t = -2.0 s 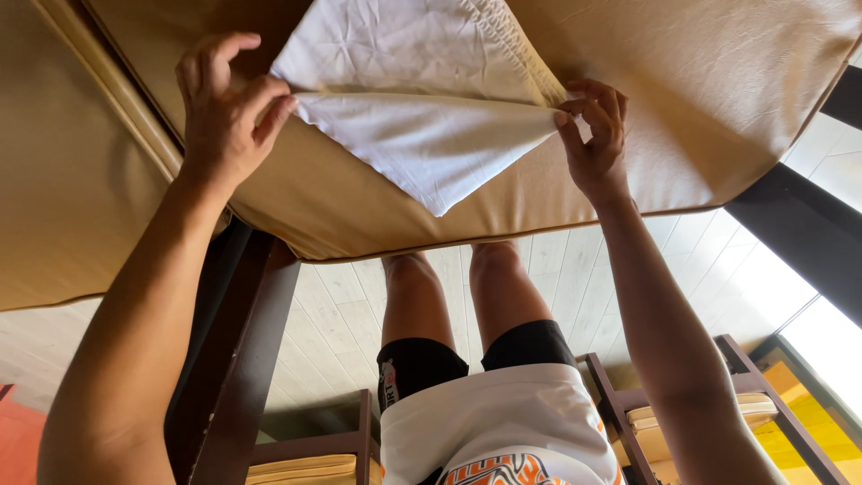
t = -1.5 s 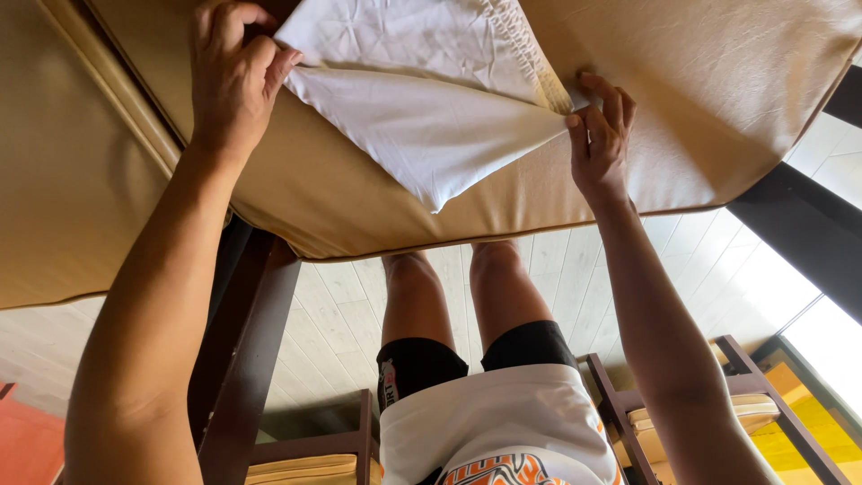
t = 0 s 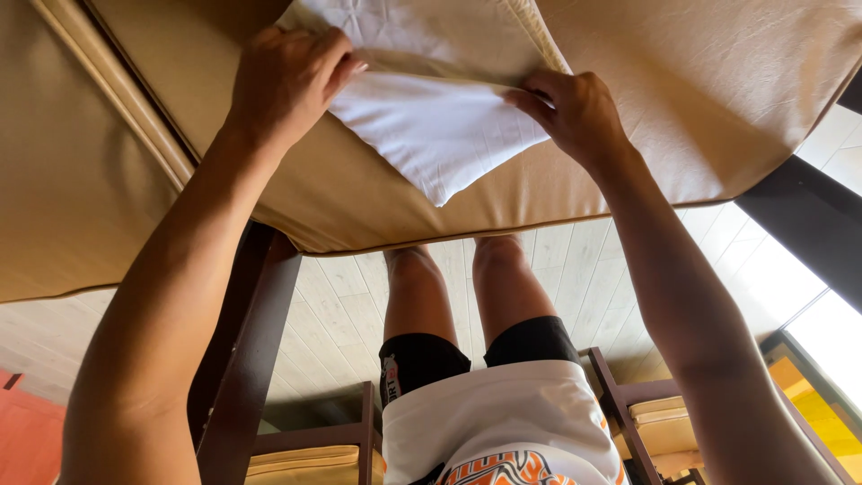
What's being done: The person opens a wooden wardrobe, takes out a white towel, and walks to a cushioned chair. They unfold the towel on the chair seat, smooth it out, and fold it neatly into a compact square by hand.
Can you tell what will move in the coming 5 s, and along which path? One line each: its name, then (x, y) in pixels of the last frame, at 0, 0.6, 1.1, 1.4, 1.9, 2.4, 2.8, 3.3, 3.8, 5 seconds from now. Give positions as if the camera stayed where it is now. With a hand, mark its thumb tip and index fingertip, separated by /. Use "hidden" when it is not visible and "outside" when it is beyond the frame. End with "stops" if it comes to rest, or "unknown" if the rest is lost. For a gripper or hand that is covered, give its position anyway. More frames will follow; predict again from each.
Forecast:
white folded towel: (428, 74) (428, 71) (446, 85) (458, 111) (444, 113) (444, 121) (435, 131) (431, 122) (429, 127) (432, 130)
left hand: (361, 60)/(339, 58) (314, 10)/outside (323, 63)/(298, 62) (345, 119)/(319, 129) (471, 187)/(454, 155) (354, 158)/(310, 137) (390, 98)/(346, 65) (404, 108)/(393, 101) (381, 106)/(361, 93) (369, 167)/(353, 146)
right hand: (512, 96)/(525, 97) (574, 72)/(576, 84) (588, 87)/(588, 93) (600, 93)/(597, 104) (465, 178)/(463, 146) (544, 136)/(568, 88) (490, 96)/(495, 59) (442, 103)/(454, 29) (477, 98)/(493, 80) (504, 135)/(491, 105)

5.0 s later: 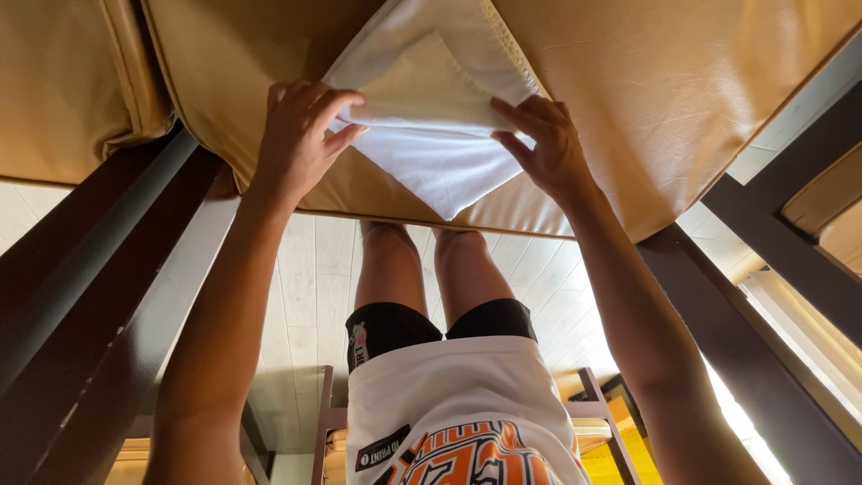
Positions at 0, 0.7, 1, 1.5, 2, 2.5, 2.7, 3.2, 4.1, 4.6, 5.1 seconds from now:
white folded towel: (435, 110) (437, 113) (438, 109) (434, 108) (433, 107) (440, 105) (446, 98) (492, 82) (465, 121) stops
left hand: (364, 127)/(359, 99) (356, 119)/(356, 110) (357, 83)/(351, 63) (347, 77)/(341, 73) (362, 65)/(338, 66) (427, 133)/(420, 87) (397, 103)/(365, 53) (387, 73)/(361, 37) (448, 139)/(464, 112) (445, 159)/(448, 148) (443, 141)/(434, 128)
right hand: (493, 137)/(492, 106) (512, 148)/(503, 139) (515, 98)/(521, 85) (528, 96)/(535, 98) (500, 86)/(514, 88) (424, 155)/(432, 112) (458, 121)/(477, 79) (588, 91)/(604, 67) (499, 154)/(504, 136) (509, 169)/(508, 158) (508, 147)/(512, 147)

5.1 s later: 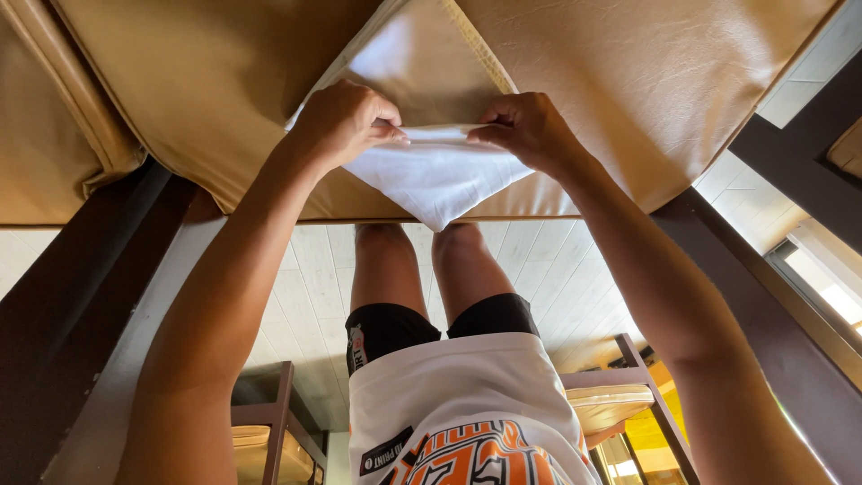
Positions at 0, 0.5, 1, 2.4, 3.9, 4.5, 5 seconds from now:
left hand: (403, 141)/(393, 128) (360, 121)/(354, 110) (342, 100)/(327, 93) (283, 95)/(226, 65) (373, 181)/(344, 183) (402, 57)/(399, 37) (413, 87)/(401, 64)
right hand: (474, 139)/(479, 137) (494, 138)/(499, 119) (501, 119)/(514, 121) (561, 119)/(590, 80) (539, 134)/(566, 125) (444, 68)/(465, 21) (451, 87)/(470, 77)

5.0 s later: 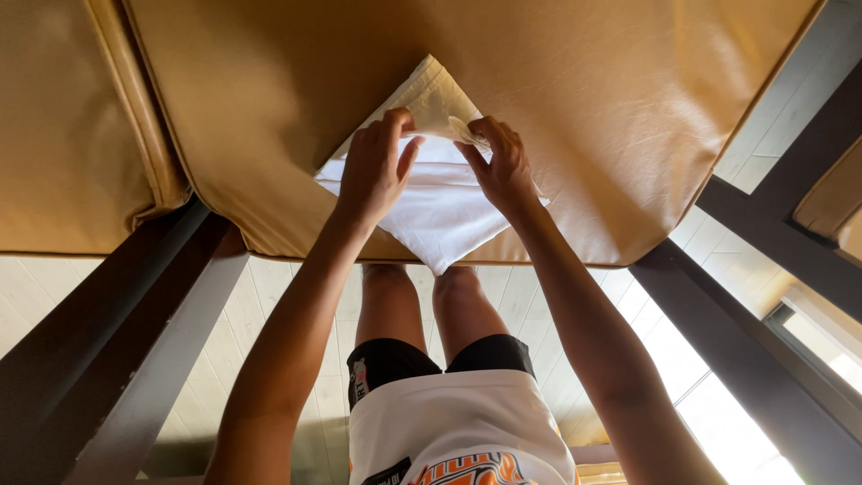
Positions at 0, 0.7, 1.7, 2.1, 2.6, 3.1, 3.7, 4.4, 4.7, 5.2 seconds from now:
white folded towel: (434, 172) (433, 174) (431, 176) (430, 177) (434, 173) (438, 172) (439, 170) (435, 173) (437, 171) (434, 196)
left hand: (422, 141)/(414, 123) (395, 143)/(402, 122) (394, 163)/(396, 137) (392, 180)/(390, 172) (386, 123)/(383, 117) (366, 124)/(354, 121) (430, 177)/(433, 141) (348, 199)/(306, 193) (456, 248)/(433, 256) (450, 273)/(440, 275)
right hand: (453, 143)/(468, 135) (473, 142)/(483, 104) (470, 162)/(462, 136) (476, 186)/(474, 178) (480, 139)/(479, 133) (485, 151)/(505, 140) (444, 185)/(449, 147) (575, 186)/(592, 173) (526, 229)/(530, 225) (484, 257)/(482, 245)

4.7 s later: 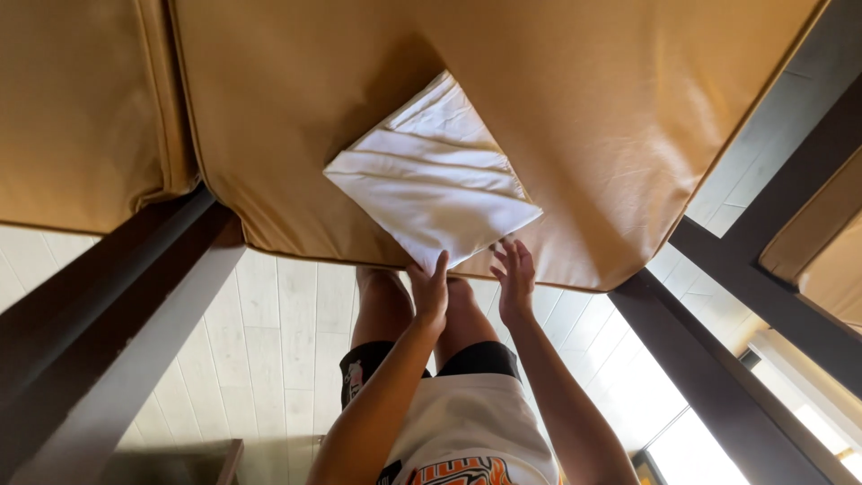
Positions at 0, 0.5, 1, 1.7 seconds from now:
white folded towel: (434, 179) (429, 202) (406, 254) (436, 397)
left hand: (445, 253)/(422, 262) (438, 276)/(428, 279) (416, 343)/(415, 345) (377, 407)/(387, 382)
right hand: (512, 241)/(516, 240) (471, 265)/(470, 254) (442, 304)/(441, 287) (462, 435)/(460, 400)

